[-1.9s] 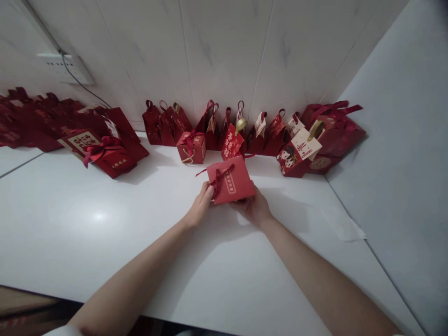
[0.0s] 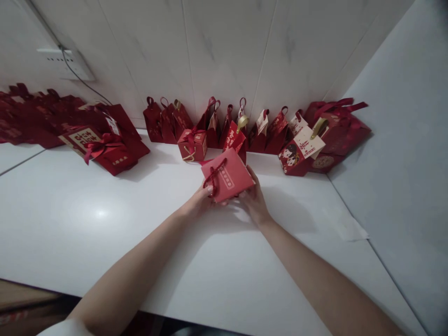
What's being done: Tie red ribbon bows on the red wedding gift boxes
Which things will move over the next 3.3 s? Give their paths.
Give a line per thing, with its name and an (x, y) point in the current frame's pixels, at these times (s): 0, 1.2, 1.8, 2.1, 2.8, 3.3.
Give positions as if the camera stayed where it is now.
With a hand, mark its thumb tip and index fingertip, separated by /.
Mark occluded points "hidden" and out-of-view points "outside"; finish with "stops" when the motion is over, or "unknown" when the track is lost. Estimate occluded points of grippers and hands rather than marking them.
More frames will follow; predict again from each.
red gift box with cream label and ribbon bow: (227, 176) (218, 198) (214, 196) (216, 181) (201, 189) (201, 189)
left hand: (214, 187)/(226, 179) (205, 191)/(205, 185) (173, 170)/(167, 172) (165, 169)/(161, 167) (165, 167)/(165, 163) (148, 155)/(156, 158)
right hand: (242, 190)/(246, 169) (242, 189)/(237, 183) (259, 175)/(262, 182) (269, 166)/(271, 168) (251, 173)/(243, 178) (247, 182)/(231, 183)

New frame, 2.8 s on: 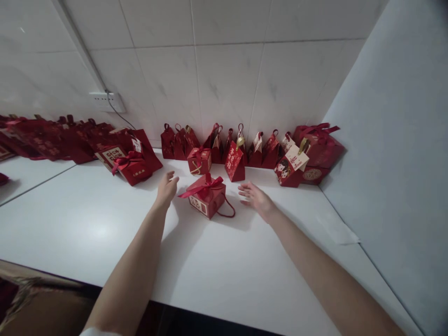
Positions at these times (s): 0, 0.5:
left hand: (179, 176)/(179, 173) (168, 165)/(173, 168)
right hand: (250, 181)/(243, 185) (246, 188)/(232, 190)

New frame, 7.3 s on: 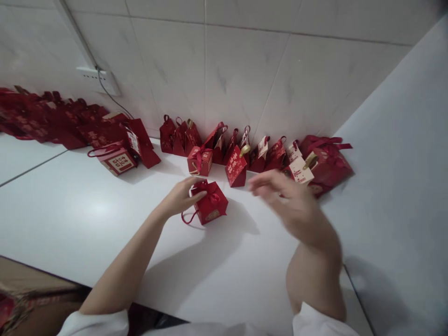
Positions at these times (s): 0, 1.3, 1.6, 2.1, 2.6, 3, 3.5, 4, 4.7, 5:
red gift box with gold lettering and ribbon bow: (209, 202) (214, 219) (215, 219) (216, 221) (218, 221) (216, 220) (217, 214) (211, 218) stops
left hand: (205, 192)/(207, 182) (203, 212)/(199, 215) (203, 203)/(193, 209) (220, 217)/(218, 217) (219, 217)/(216, 218) (212, 209)/(212, 213) (204, 210)/(199, 213) (205, 203)/(194, 209) (214, 215)/(212, 217) (214, 215)/(213, 217)

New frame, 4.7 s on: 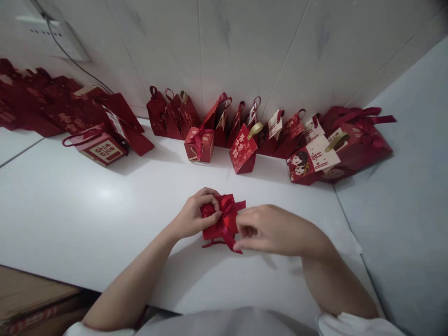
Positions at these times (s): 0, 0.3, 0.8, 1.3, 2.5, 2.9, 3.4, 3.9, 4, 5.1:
red gift box with gold lettering and ribbon bow: (220, 217) (221, 218) (220, 216) (221, 214) (217, 215) (218, 218) (216, 213) (217, 208) (217, 208) (215, 212)
left hand: (219, 213)/(218, 214) (220, 212)/(219, 214) (215, 207)/(218, 208) (207, 202)/(201, 203) (217, 201)/(212, 192) (222, 212)/(221, 192) (221, 205)/(217, 189) (218, 199)/(215, 184) (218, 199)/(214, 184) (208, 197)/(206, 196)
right hand: (236, 243)/(247, 239) (232, 209)/(226, 200) (237, 200)/(236, 203) (236, 202)/(240, 206) (236, 203)/(246, 212) (231, 194)/(234, 200) (236, 194)/(233, 195) (214, 244)/(198, 234) (218, 240)/(197, 231) (249, 207)/(243, 203)

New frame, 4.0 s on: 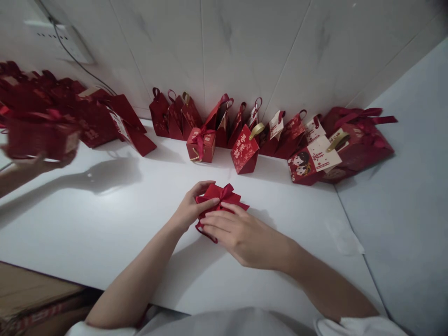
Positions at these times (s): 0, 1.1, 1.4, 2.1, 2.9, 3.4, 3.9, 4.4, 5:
red gift box with gold lettering and ribbon bow: (219, 207) (218, 211) (219, 211) (216, 213) (218, 212) (219, 212) (218, 215) (217, 217) (211, 216)
left hand: (220, 198)/(217, 184) (210, 196)/(208, 195) (211, 199)/(208, 198) (208, 195)/(200, 207) (220, 205)/(219, 204) (216, 209)/(217, 209) (216, 211)/(218, 211) (213, 201)/(213, 197) (187, 178)/(195, 191)
right hand: (221, 238)/(200, 229) (251, 206)/(245, 202) (239, 200)/(234, 198) (232, 206)/(242, 211) (230, 201)/(235, 210) (228, 199)/(233, 204) (225, 202)/(235, 204) (238, 186)/(235, 183) (237, 193)/(237, 197)

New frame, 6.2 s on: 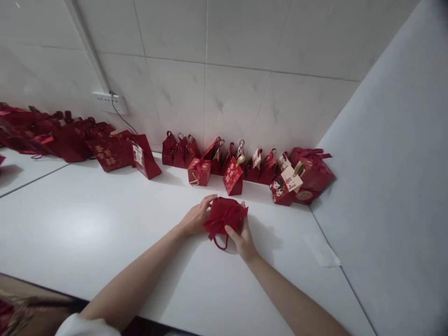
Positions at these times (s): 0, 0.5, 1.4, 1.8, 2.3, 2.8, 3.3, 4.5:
red gift box with gold lettering and ribbon bow: (225, 217) (226, 211) (225, 210) (226, 209) (228, 210) (228, 209) (224, 206) (214, 225)
left hand: (218, 223)/(217, 196) (218, 234)/(220, 204) (213, 216)/(219, 205) unknown
right hand: (228, 225)/(244, 202) (240, 217)/(237, 203) (230, 227)/(235, 202) (235, 220)/(237, 203) (237, 219)/(237, 204) (237, 219)/(238, 203) (232, 225)/(236, 204) (231, 229)/(231, 224)

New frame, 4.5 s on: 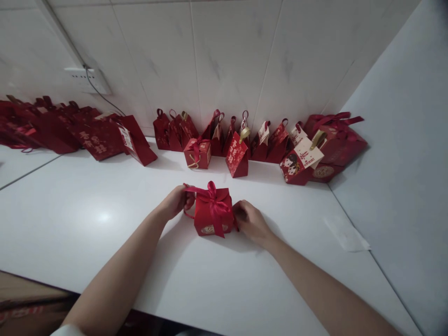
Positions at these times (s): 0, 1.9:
red gift box with gold lettering and ribbon bow: (214, 212) (221, 202)

